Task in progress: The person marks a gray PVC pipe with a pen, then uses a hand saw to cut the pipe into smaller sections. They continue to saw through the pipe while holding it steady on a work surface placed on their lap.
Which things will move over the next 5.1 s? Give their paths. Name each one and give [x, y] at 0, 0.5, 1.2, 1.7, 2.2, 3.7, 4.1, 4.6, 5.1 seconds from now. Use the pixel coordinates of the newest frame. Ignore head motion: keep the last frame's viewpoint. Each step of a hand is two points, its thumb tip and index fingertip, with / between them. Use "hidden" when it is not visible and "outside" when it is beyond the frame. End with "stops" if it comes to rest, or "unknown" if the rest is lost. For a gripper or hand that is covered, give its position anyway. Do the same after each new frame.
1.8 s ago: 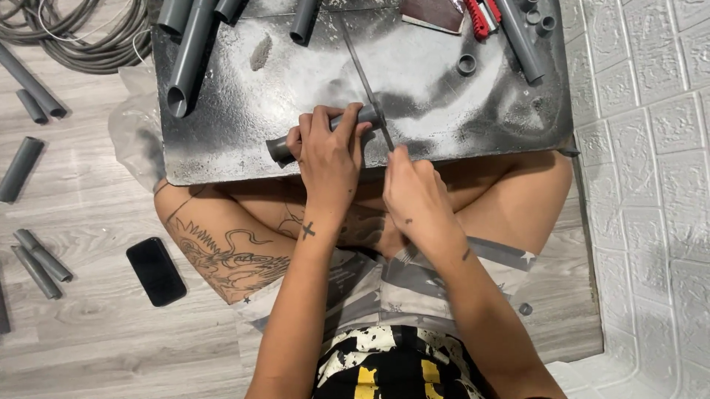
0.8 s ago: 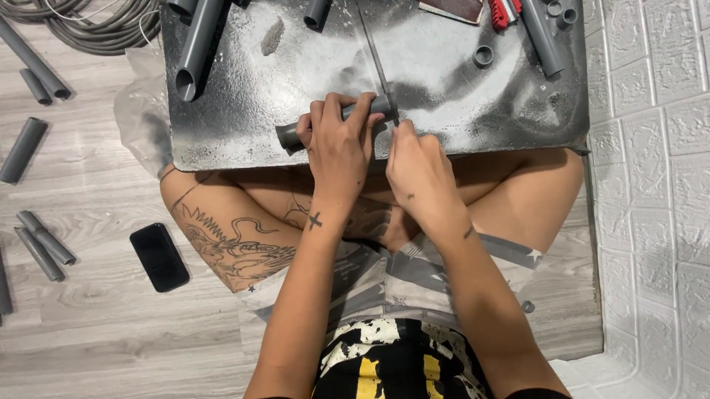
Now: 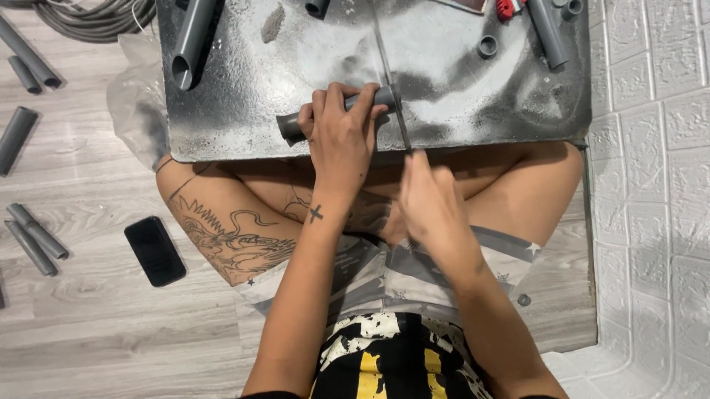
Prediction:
thin hacksaw blade: [392, 86] [385, 63] [387, 68] [390, 84] [402, 116] [398, 106] [392, 98] [387, 82] [396, 107]
right hand: [409, 162]/[413, 174] [405, 138]/[403, 154] [401, 144]/[404, 162] [407, 168]/[405, 181] [421, 191]/[420, 213] [418, 183]/[419, 204] [408, 173]/[417, 199] [399, 147]/[408, 173] [412, 184]/[422, 210]

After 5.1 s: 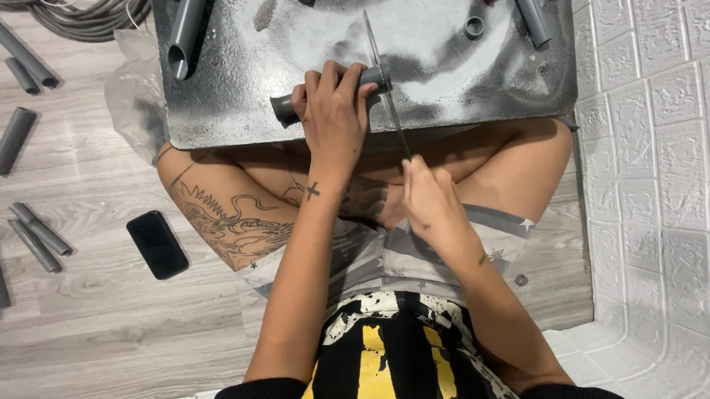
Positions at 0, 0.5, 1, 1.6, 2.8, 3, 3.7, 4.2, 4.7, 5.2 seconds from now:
thin hacksaw blade: [387, 88] [383, 73] [371, 45] [390, 90] [377, 60] [379, 62] [378, 60] [394, 107] [381, 66] [382, 75]
right hand: [405, 162]/[416, 187] [403, 142]/[408, 168] [389, 106]/[398, 133] [411, 169]/[413, 170] [399, 134]/[407, 147] [402, 141]/[407, 150] [402, 137]/[408, 148] [419, 179]/[421, 193] [404, 151]/[407, 148] [406, 156]/[407, 166]

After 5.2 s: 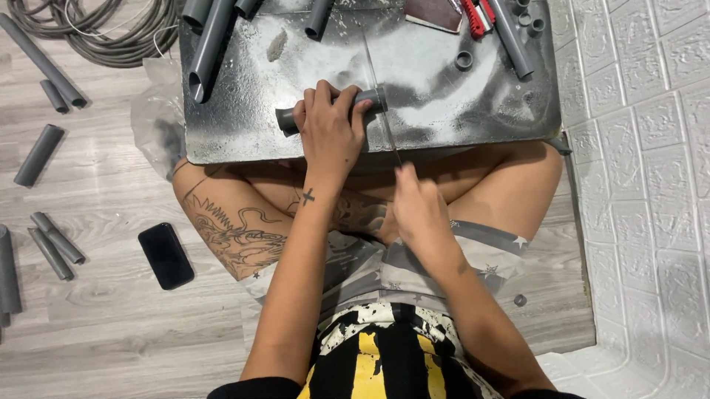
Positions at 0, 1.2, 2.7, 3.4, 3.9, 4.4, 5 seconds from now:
thin hacksaw blade: [380, 100] [382, 90] [391, 127] [392, 128] [377, 89] [376, 90] [380, 97]
right hand: [402, 173]/[404, 182] [394, 160]/[404, 174] [412, 195]/[414, 204] [410, 197]/[419, 211] [397, 162]/[403, 170] [393, 160]/[401, 169] [396, 167]/[406, 177]

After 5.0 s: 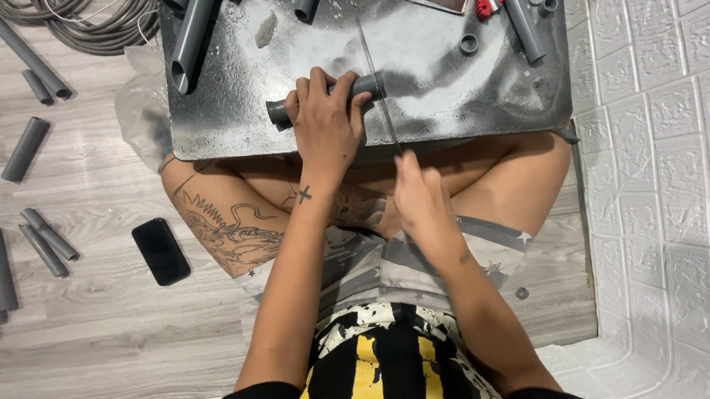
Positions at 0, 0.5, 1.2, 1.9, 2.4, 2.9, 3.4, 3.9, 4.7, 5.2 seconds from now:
thin hacksaw blade: [379, 89] [375, 77] [393, 125] [378, 85] [387, 114] [377, 82] [375, 83] [380, 96] [369, 73] [370, 78]
right hand: [396, 163]/[407, 174] [394, 153]/[406, 166] [414, 196]/[419, 211] [395, 165]/[406, 173] [405, 189]/[404, 204] [397, 154]/[402, 166] [391, 155]/[401, 170] [399, 162]/[407, 189] [386, 133]/[398, 163] [393, 144]/[403, 173]

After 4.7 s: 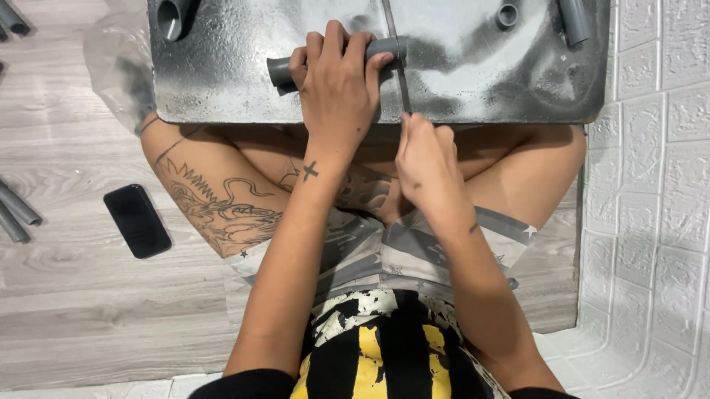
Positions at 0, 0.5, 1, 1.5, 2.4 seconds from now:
thin hacksaw blade: [395, 40] [396, 46] [409, 100] [397, 52] [399, 46]
right hand: [407, 113]/[415, 147] [415, 125]/[420, 159] [422, 185]/[429, 199] [408, 146]/[418, 158] [413, 137]/[416, 156]

